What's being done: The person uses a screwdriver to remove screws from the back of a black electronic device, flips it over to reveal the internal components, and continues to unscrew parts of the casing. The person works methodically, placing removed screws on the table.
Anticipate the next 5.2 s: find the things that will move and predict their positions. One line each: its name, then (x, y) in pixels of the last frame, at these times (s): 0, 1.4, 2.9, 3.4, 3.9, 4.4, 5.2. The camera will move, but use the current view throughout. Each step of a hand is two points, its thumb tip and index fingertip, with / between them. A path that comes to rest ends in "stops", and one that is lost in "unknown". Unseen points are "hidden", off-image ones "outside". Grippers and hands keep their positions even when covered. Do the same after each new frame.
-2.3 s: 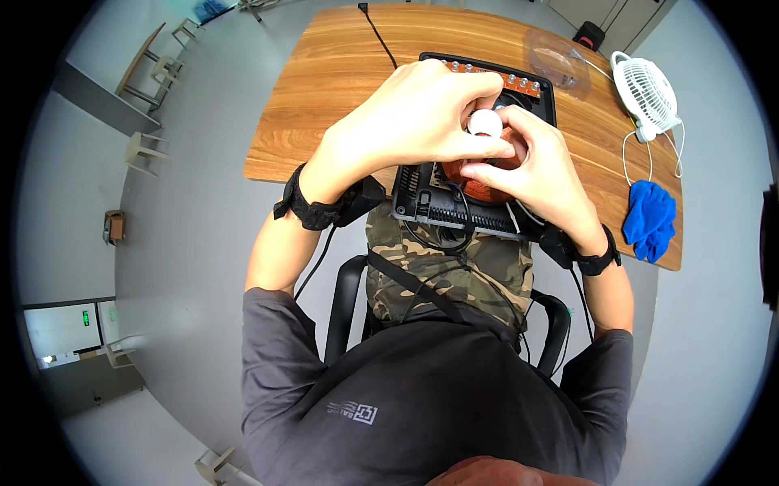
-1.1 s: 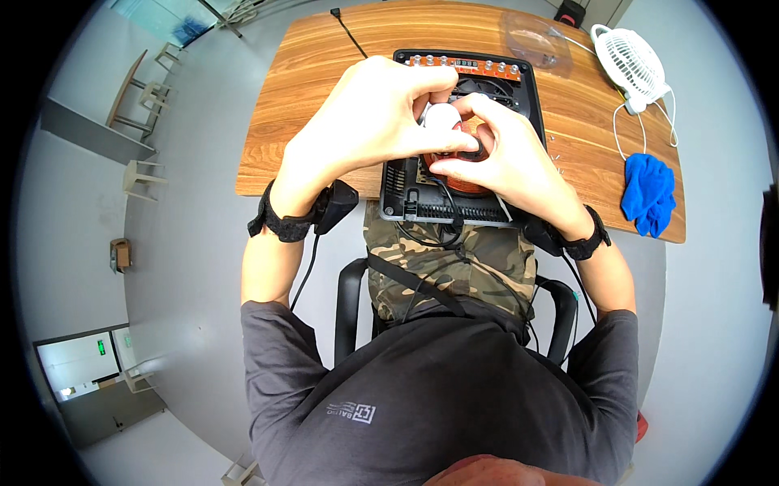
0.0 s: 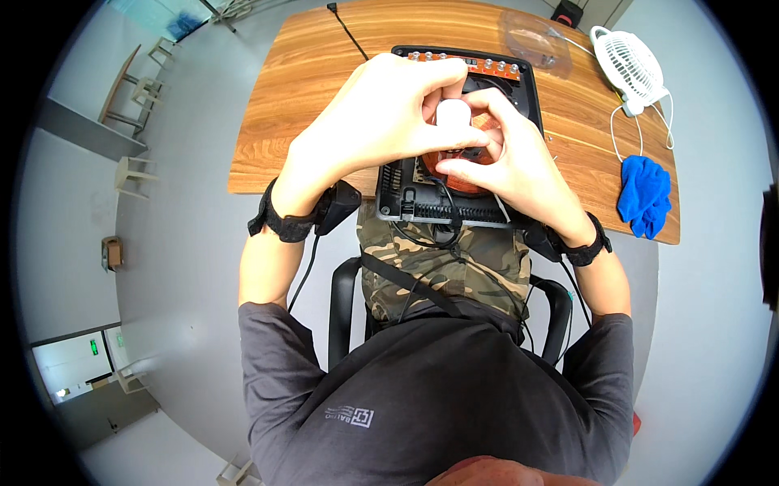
red and white screwdriver: (453, 122) (458, 119) (446, 126) (459, 128) (450, 128) (449, 135) (444, 138)
left hand: (473, 139)/(444, 105) (485, 130)/(447, 97) (470, 137)/(444, 105) (469, 142)/(468, 104) (477, 145)/(464, 110) (473, 144)/(448, 106) (481, 133)/(439, 104)
right hand: (442, 165)/(453, 117) (449, 157)/(460, 124) (445, 160)/(451, 132) (452, 159)/(463, 143) (448, 163)/(465, 147) (461, 176)/(460, 148) (449, 184)/(450, 171)

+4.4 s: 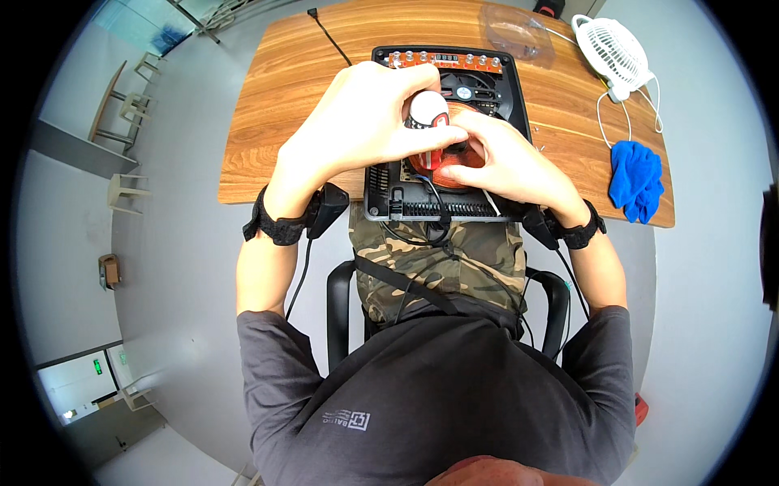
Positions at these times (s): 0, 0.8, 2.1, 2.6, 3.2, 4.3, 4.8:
red and white screwdriver: (430, 131) (425, 135) (423, 138) (464, 106) (463, 108) (529, 123) (528, 161)
left hand: (455, 138)/(427, 102) (462, 127)/(418, 102) (439, 108)/(405, 105) (469, 71)/(435, 74) (475, 77)/(437, 77) (499, 127)/(482, 102) (406, 156)/(384, 159)
right hand: (446, 172)/(443, 144) (436, 181)/(437, 168) (440, 185)/(445, 177) (546, 144)/(546, 143) (537, 140)/(539, 140) (508, 145)/(517, 123) (528, 175)/(538, 172)

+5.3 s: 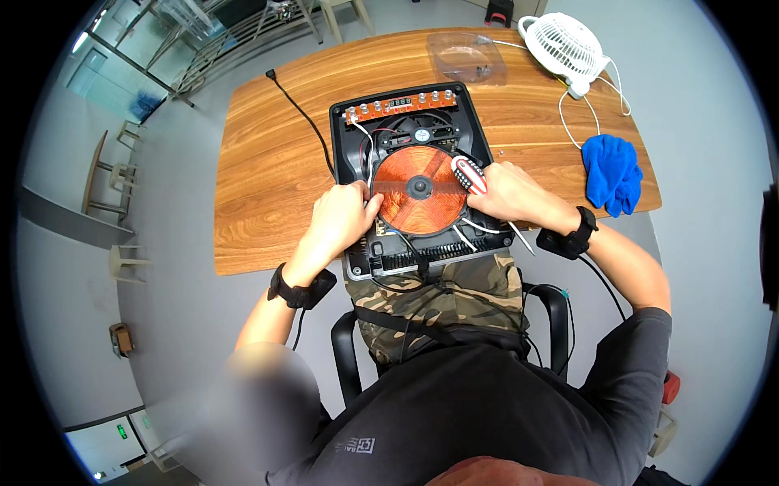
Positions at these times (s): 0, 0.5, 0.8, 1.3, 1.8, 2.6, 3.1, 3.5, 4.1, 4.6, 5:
red and white screwdriver: (476, 183) (477, 177) (477, 176) (487, 169) (486, 154) (489, 192) (479, 191) (497, 159) (493, 166) (484, 168) (539, 59)
round copper induction coil: (419, 188) (422, 189) (422, 189) (422, 178) (419, 160) (405, 203) (400, 219) (426, 202) (443, 205) stops
left hand: (379, 198)/(362, 204) (378, 192)/(364, 202) (378, 191)/(364, 202) (377, 178)/(367, 193) (367, 158)/(361, 172) (356, 218)/(347, 207) (353, 229)/(353, 215) (385, 224)/(388, 208) (404, 217)/(402, 230) (400, 213)/(379, 228) (397, 145)/(380, 156)
right hand: (477, 198)/(494, 198) (471, 192)/(492, 193) (467, 192)/(487, 195) (471, 186)/(487, 196) (467, 170)/(485, 179) (472, 216)/(488, 208) (463, 215)/(479, 209) (476, 175)/(488, 178) (481, 182)/(500, 189) (482, 181)/(497, 180) (509, 61)/(526, 87)

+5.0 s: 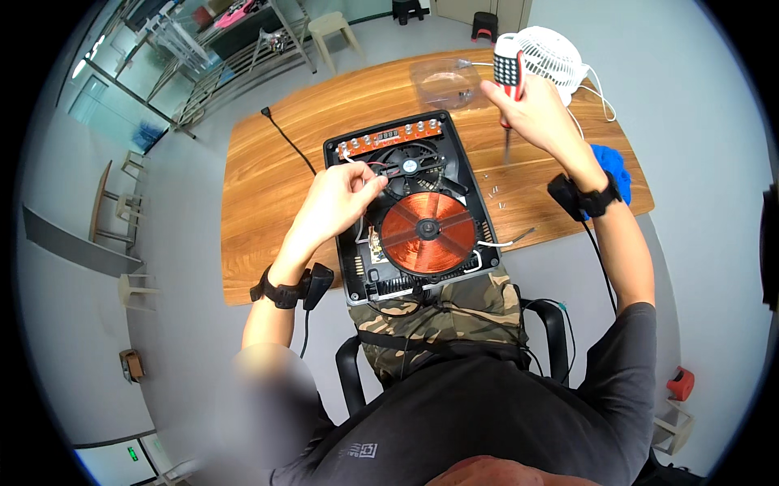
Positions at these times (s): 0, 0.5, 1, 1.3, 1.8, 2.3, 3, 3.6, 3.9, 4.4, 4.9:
red and white screwdriver: (509, 83) (454, 105) (450, 113) (448, 111) (445, 106) (443, 105) (437, 107) (440, 105) (437, 106) (428, 107) (438, 102)
left hand: (382, 181)/(368, 192) (443, 109)/(448, 77) (451, 102)/(454, 83) (450, 100)/(453, 80) (448, 96)/(444, 80) (453, 97)/(440, 87) (452, 95)/(428, 91) (450, 103)/(425, 91) (445, 98)/(428, 84) (447, 100)/(417, 90) (451, 97)/(429, 86)
right hand: (479, 89)/(500, 111) (438, 125)/(449, 117) (434, 132)/(440, 123) (432, 131)/(439, 122) (430, 128)/(438, 122) (432, 115)/(440, 98) (438, 121)/(440, 104) (437, 117)/(444, 98) (435, 122)/(434, 105) (429, 125)/(437, 108) (435, 115)/(443, 98)

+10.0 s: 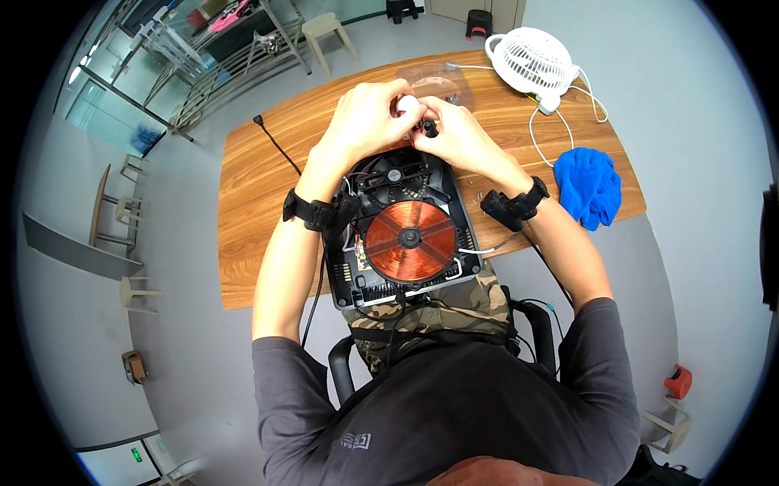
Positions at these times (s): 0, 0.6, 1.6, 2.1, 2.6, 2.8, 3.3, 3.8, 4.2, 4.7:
red and white screwdriver: (410, 115) (422, 119) (465, 114) (512, 130) (492, 125) (430, 115) (340, 133) (344, 135) stops
left hand: (435, 113)/(404, 102) (400, 114)/(392, 119) (441, 161)/(437, 156) (478, 172)/(481, 166) (461, 156)/(458, 149) (410, 110)/(410, 104) (343, 133)/(338, 109) (347, 134)/(342, 113) (349, 134)/(344, 113) (353, 139)/(348, 116)
right hand: (411, 137)/(416, 110) (412, 133)/(427, 113) (455, 130)/(470, 106) (502, 144)/(514, 124) (482, 139)/(494, 123) (419, 131)/(434, 115) (339, 150)/(346, 135) (342, 152)/(352, 138) stops

